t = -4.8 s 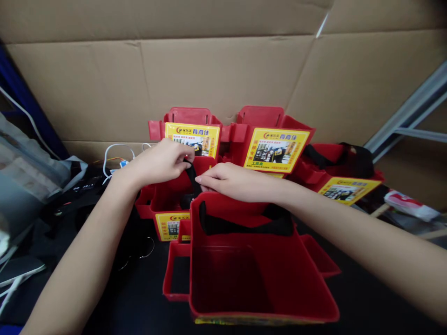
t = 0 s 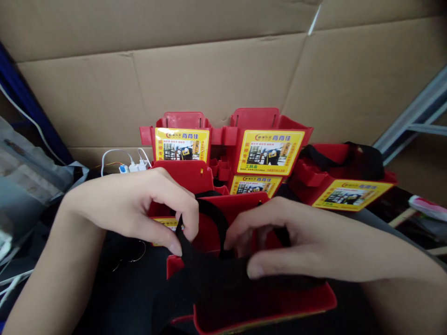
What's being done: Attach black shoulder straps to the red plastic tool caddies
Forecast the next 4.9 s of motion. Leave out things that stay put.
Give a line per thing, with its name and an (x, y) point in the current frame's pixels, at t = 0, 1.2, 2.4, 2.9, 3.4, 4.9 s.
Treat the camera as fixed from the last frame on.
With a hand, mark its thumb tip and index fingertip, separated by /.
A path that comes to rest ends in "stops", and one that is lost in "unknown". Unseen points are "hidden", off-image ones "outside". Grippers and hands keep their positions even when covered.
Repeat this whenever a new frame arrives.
red plastic tool caddy: (248, 265) (213, 269) (244, 267) (243, 250) (241, 270) (229, 272)
black shoulder strap: (217, 270) (248, 237) (232, 255) (267, 229) (212, 260) (212, 237)
left hand: (177, 245)/(183, 249) (214, 188)/(217, 195) (219, 304)/(207, 287) (224, 277)/(215, 280) (217, 222)/(220, 226) (183, 195)/(192, 209)
right hand: (242, 264)/(227, 251) (257, 203)/(230, 196) (236, 257)/(231, 253) unknown

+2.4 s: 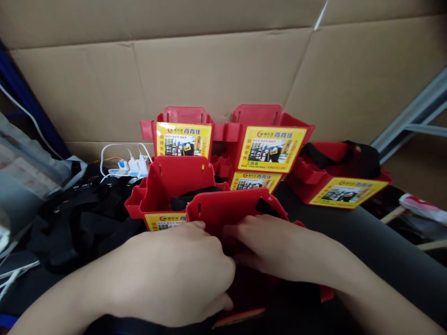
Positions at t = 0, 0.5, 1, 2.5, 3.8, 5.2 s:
red plastic tool caddy: (244, 261) (244, 245) (243, 263) (230, 265) (244, 259) (245, 261)
black shoulder strap: (234, 249) (268, 224) (215, 254) (215, 232) (209, 229) (186, 194)
left hand: (222, 295)/(209, 279) (227, 270)/(217, 273) (221, 217)/(224, 221) (186, 190)/(195, 204) (178, 171)/(176, 176) (179, 188)/(197, 187)

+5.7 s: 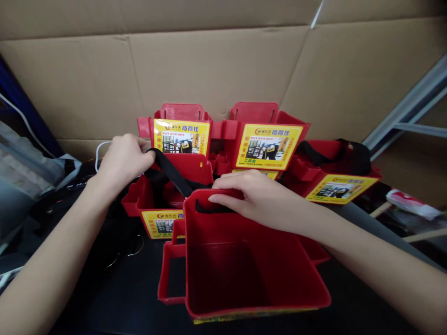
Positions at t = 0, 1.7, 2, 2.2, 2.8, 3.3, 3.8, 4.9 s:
red plastic tool caddy: (244, 256) (238, 239) stops
black shoulder strap: (175, 177) (160, 140) (166, 175) (169, 192) (201, 182) (215, 166) (206, 171) (205, 171)
left hand: (148, 155)/(140, 159) (161, 124)/(166, 111) unknown

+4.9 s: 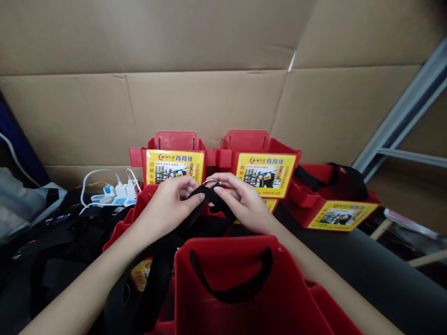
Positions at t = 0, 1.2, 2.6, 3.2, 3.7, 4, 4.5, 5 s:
black shoulder strap: (199, 207) (204, 212) (214, 202) (220, 214) (224, 211) (226, 212) (217, 195) (208, 192)
left hand: (203, 194)/(202, 193) (213, 196)/(207, 193) (214, 199)/(213, 201) (221, 202)/(225, 208) (230, 213)/(228, 205) (231, 208)/(226, 214) (216, 189)/(210, 195) (209, 184)/(196, 184)
right hand: (214, 188)/(207, 179) (215, 195)/(207, 196) (251, 171)/(240, 152) (224, 208)/(224, 202) (229, 197)/(236, 195) (236, 192)/(264, 199) (214, 203)/(216, 195) (214, 193)/(215, 186)

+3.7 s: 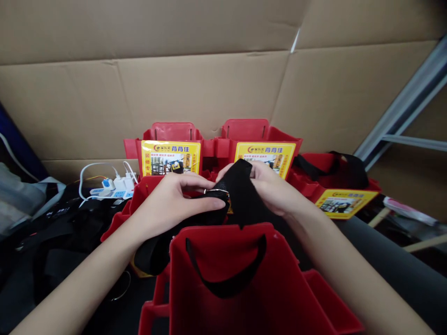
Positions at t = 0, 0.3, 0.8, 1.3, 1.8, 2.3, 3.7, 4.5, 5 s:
black shoulder strap: (220, 200) (221, 201) (213, 184) (203, 181) (210, 181) (210, 192) (212, 189) (215, 198) (213, 186)
left hand: (225, 201)/(224, 194) (226, 196)/(222, 203) (212, 178)/(206, 184) (204, 173)/(192, 173) (210, 178)/(194, 173) (211, 182)/(200, 178) (200, 184)/(210, 171) (207, 188)/(224, 187) (200, 184)/(217, 176)
right hand: (225, 186)/(232, 184) (232, 181)/(261, 187) (209, 192)/(213, 184) (209, 182)/(211, 175) (211, 175)/(197, 163) (215, 170)/(207, 164) (216, 179)/(224, 194) (216, 179)/(212, 171) (276, 132)/(278, 136)

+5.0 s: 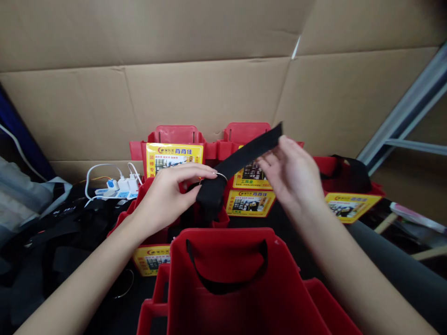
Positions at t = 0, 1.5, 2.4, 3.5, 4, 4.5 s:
black shoulder strap: (215, 188) (224, 164) (218, 167) (203, 193) (204, 180) (199, 180)
left hand: (203, 186)/(219, 179) (189, 176)/(169, 188) (175, 169)/(177, 177) (176, 174)/(154, 171) (173, 159)/(161, 163) (166, 158)/(153, 162)

